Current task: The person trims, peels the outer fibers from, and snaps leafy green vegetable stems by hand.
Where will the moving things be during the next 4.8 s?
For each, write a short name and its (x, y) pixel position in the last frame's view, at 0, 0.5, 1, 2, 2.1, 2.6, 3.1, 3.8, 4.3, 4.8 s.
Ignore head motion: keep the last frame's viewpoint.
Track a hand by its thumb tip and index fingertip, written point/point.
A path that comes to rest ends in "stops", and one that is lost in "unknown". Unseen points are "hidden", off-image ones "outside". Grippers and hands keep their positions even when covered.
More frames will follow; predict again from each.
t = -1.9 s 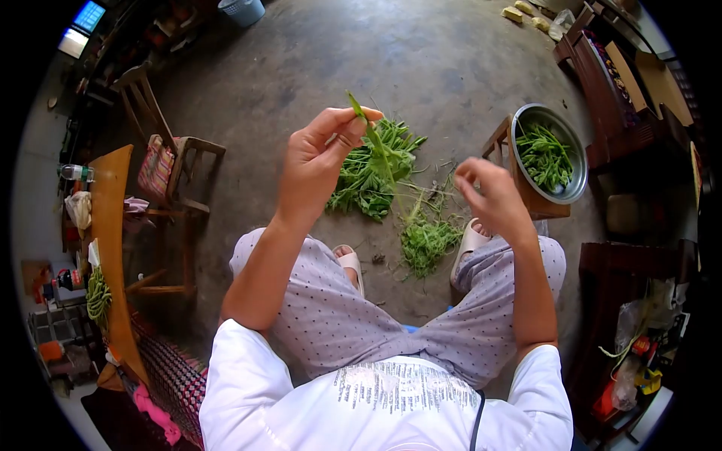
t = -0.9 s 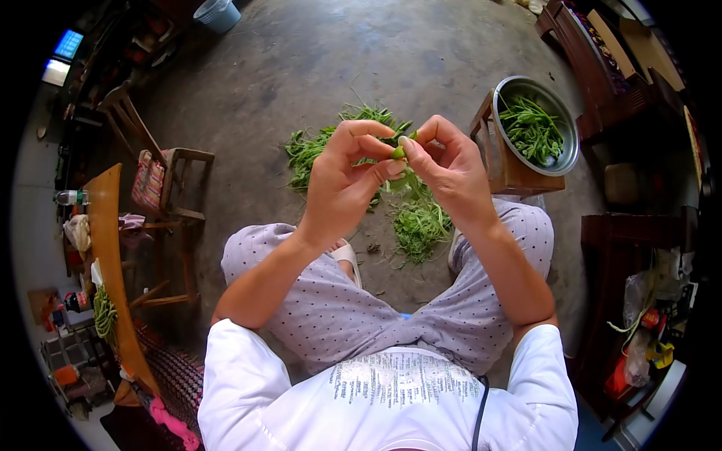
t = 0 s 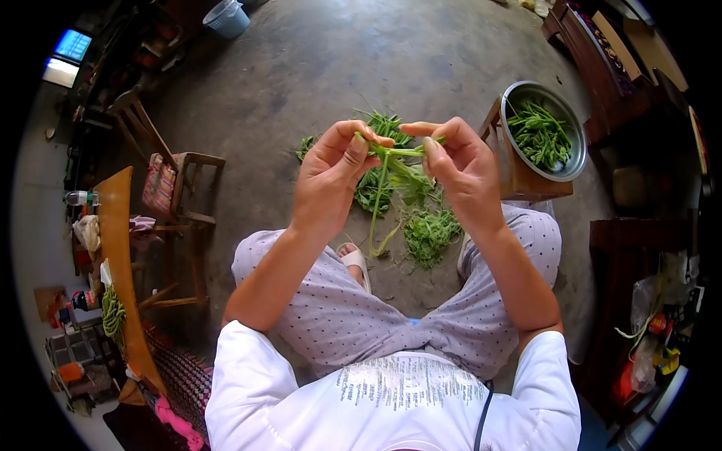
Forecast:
leafy green vegetable stem: (399, 160) (343, 148) (309, 155) (356, 177) (357, 176) (367, 164) (376, 181) (366, 152) (357, 152) (347, 131)
left hand: (360, 137)/(371, 134) (288, 117)/(299, 110) (250, 128)/(260, 112) (337, 149)/(343, 138) (339, 149)/(345, 139) (361, 162)/(358, 145) (367, 160)/(370, 151) (356, 155)/(353, 147) (334, 133)/(342, 126) (322, 133)/(330, 121)
right hand: (428, 142)/(431, 143) (409, 164)/(414, 168) (455, 208)/(457, 201) (372, 175)/(369, 161) (379, 169)/(375, 160) (384, 164)/(385, 155) (386, 159)/(386, 137) (378, 151)/(384, 148) (376, 167)/(377, 154) (360, 185)/(354, 171)

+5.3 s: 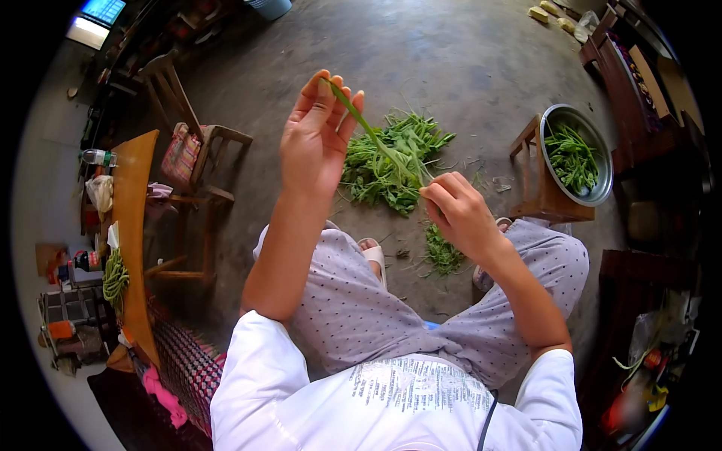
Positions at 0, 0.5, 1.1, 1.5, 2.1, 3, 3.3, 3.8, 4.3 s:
leafy green vegetable stem: (375, 138) (346, 131) (372, 162) (421, 173) (423, 172) (354, 128) (361, 129) (378, 152) (374, 150)
left hand: (321, 87)/(328, 77) (266, 91)/(267, 78) (330, 109)/(331, 95) (417, 148)/(423, 130) (399, 121)/(407, 113) (287, 91)/(288, 79) (278, 93)/(278, 82) (319, 98)/(322, 81) (310, 99)/(313, 81)
right hand: (430, 201)/(429, 193) (464, 231)/(462, 227) (406, 181)/(406, 154) (427, 177)/(413, 176) (450, 186)/(429, 186) (465, 193)/(461, 207) (469, 185)/(463, 198) (415, 191)/(408, 170) (450, 179)/(438, 167)

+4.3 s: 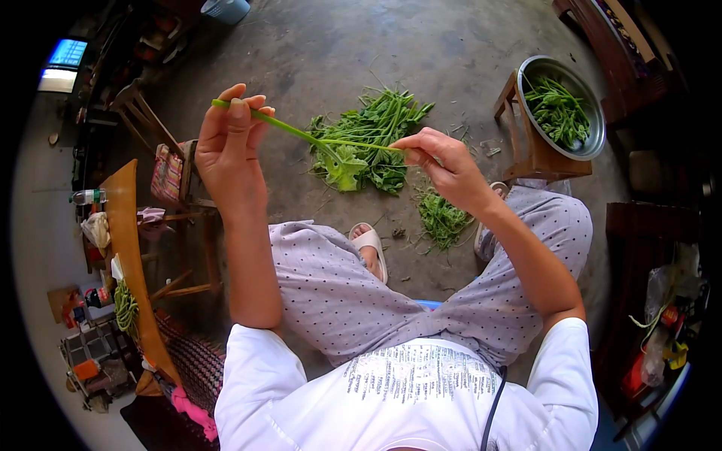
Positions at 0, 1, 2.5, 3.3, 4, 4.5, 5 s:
leafy green vegetable stem: (316, 141) (355, 139) (405, 138) (407, 139) (410, 160) (369, 132) (392, 150)
thick green stem piece: hidden hidden hidden hidden (358, 164) (326, 152) (341, 161)
left hand: (233, 107)/(237, 87) (293, 100)/(293, 80) (387, 107)/(401, 95) (408, 141)/(397, 131) (385, 130)/(398, 132) (346, 105)/(355, 106) (367, 118)/(371, 124)
right hand: (414, 154)/(397, 144) (418, 138)/(413, 118) (421, 134)/(423, 122) (409, 144)/(418, 129) (424, 142)/(421, 137) (470, 232)/(458, 225) (454, 140)/(449, 131)

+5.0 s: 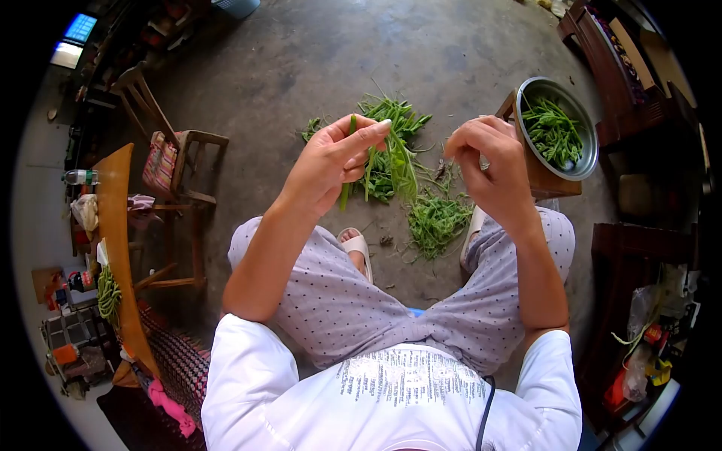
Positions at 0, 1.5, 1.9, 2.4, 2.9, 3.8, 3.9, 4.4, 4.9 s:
leafy green vegetable stem: (398, 156) (414, 181) (414, 180) (416, 183) (420, 173) (431, 158) (436, 170) (430, 207) (490, 174)
thick green stem piece: (349, 161) (361, 171) (361, 173) (362, 164) (368, 154) (394, 161) (398, 167) (399, 180) (453, 138)
left hand: (378, 123)/(381, 130) (399, 146)/(398, 150) (396, 142)/(400, 146) (403, 152)/(403, 150) (409, 152)/(402, 150) (422, 158)/(416, 148) (424, 164)/(417, 153) (426, 187)/(420, 183) (484, 152)/(477, 152)
right hand: (457, 151)/(454, 143) (417, 162)/(419, 148) (447, 127)/(447, 122) (440, 162)/(436, 149) (430, 159)/(428, 152) (439, 126)/(424, 125) (453, 119)/(437, 117) (577, 97)/(570, 85) (493, 196)/(485, 155)

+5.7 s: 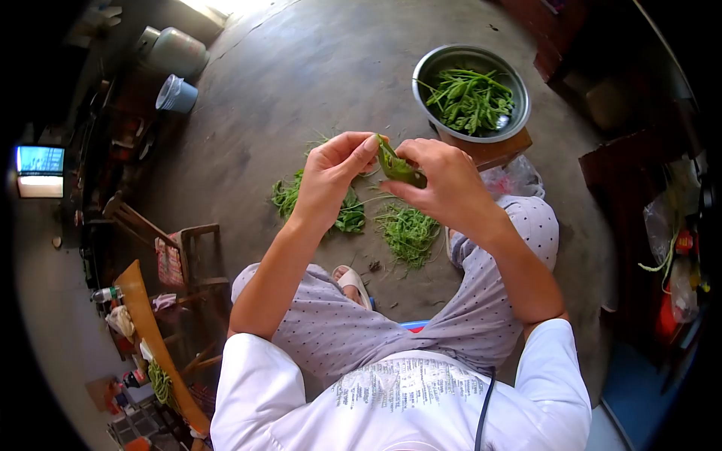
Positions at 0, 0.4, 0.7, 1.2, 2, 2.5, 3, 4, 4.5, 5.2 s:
leafy green vegetable stem: (395, 163) (330, 189) (287, 174) (281, 185) (279, 190) (270, 200) (280, 223) (279, 232) (289, 239) (290, 238)
left hand: (370, 140)/(381, 140) (306, 175)/(316, 167) (274, 197)/(274, 185) (272, 203)/(272, 190) (261, 199)/(272, 190) (236, 210)/(245, 199) (251, 220)/(262, 211) (264, 227)/(270, 219) (274, 226)/(280, 222) (274, 223)/(282, 220)
right hand: (394, 180)/(405, 162) (332, 185)/(332, 171) (293, 196)/(290, 183) (284, 201)/(283, 194) (291, 191)/(292, 183) (371, 114)/(375, 115) (326, 188)/(313, 176) (288, 229)/(281, 223) (289, 231)/(288, 226) (291, 231)/(289, 225)

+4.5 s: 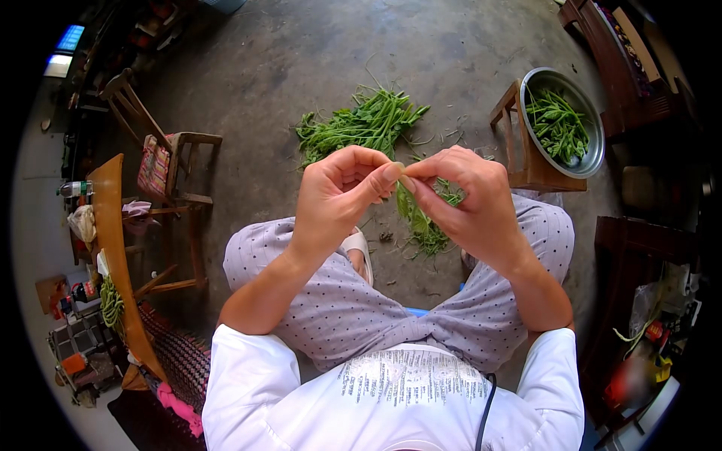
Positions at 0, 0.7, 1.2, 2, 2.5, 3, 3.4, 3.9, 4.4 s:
leafy green vegetable stem: (406, 194) (406, 193) (411, 180) (412, 164) (418, 136) (381, 128) (402, 161) stops
left hand: (393, 169)/(392, 166) (394, 165)/(394, 164) (384, 156)/(389, 155) (398, 158)/(401, 155) (367, 137)/(371, 128) (335, 125)/(340, 118) (382, 152)/(378, 143) (390, 157)/(389, 148) (393, 154)/(390, 147)
right hand: (412, 185)/(414, 177) (413, 185)/(412, 176) (418, 168)/(416, 158) (426, 169)/(427, 159) (459, 158)/(443, 151) (491, 193)/(477, 204) (421, 174)/(420, 163) (414, 168)/(415, 158) (415, 167)/(416, 157)

